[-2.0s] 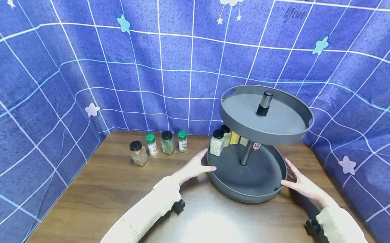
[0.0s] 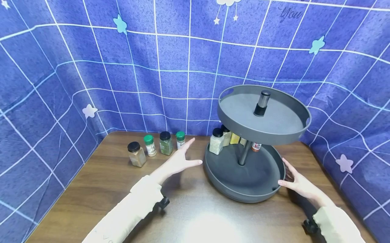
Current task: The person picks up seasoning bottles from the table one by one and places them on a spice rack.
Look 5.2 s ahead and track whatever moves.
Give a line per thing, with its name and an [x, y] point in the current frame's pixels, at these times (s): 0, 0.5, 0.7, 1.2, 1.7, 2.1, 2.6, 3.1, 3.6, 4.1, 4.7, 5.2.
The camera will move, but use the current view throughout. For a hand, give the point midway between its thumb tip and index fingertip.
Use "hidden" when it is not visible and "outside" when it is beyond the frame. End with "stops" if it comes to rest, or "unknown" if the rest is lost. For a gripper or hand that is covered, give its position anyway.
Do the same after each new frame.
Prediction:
black-lidded jar of brown spice: [136, 155] [136, 155] [136, 155] [136, 155] [136, 155] [136, 155] [136, 155] [140, 153] [140, 153] [141, 152] [146, 146] [151, 144]
left hand: [194, 149] [182, 141] [175, 140] [157, 138] [139, 138] [132, 141] [132, 147] [132, 150] [132, 150] [133, 146] [139, 141] [145, 138]

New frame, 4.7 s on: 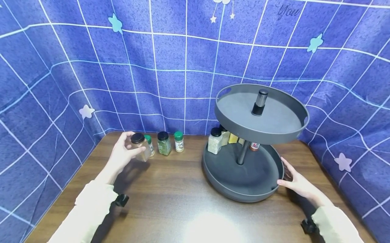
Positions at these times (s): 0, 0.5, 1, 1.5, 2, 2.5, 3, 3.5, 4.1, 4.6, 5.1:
black-lidded jar of brown spice: [141, 148] [145, 146] [156, 141] [166, 139] [178, 137] [189, 134] [198, 136] [204, 139] [212, 144] [212, 147] [211, 149]
left hand: [137, 141] [142, 139] [153, 135] [163, 133] [174, 131] [186, 128] [196, 129] [202, 133] [210, 138] [210, 142] [209, 145]

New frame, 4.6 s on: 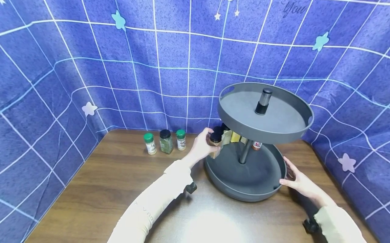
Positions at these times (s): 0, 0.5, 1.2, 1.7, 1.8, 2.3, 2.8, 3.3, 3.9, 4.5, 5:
left hand: [212, 141] [211, 144] [210, 143] [207, 141] [205, 140] [197, 137] [185, 134] [171, 131] [155, 132] [148, 135] [143, 137]

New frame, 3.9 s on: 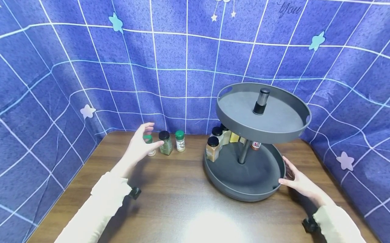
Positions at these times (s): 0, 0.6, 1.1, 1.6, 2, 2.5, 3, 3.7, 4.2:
left hand: [154, 133] [146, 137] [141, 138] [142, 139] [144, 140] stops

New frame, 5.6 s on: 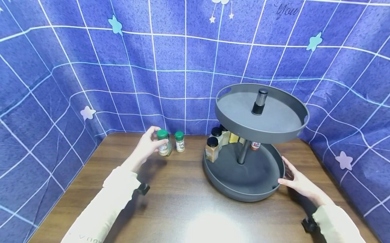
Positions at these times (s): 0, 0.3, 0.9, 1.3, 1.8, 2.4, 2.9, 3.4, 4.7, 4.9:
green-capped seasoning bottle: [163, 142] [167, 142] [177, 142] [186, 143] [197, 146] [207, 152] [212, 153] [212, 155] [211, 158] [211, 158]
left hand: [161, 136] [166, 135] [176, 135] [186, 136] [196, 141] [207, 147] [211, 147] [212, 150] [209, 155] [209, 155]

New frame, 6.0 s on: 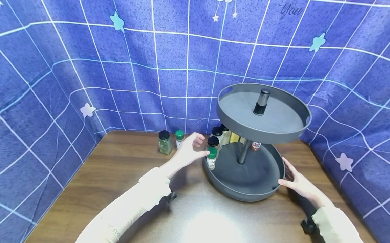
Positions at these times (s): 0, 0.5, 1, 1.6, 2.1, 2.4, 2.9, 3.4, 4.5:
left hand: [202, 146] [193, 139] [181, 133] [168, 129] [163, 131] [160, 134] [161, 137] stops

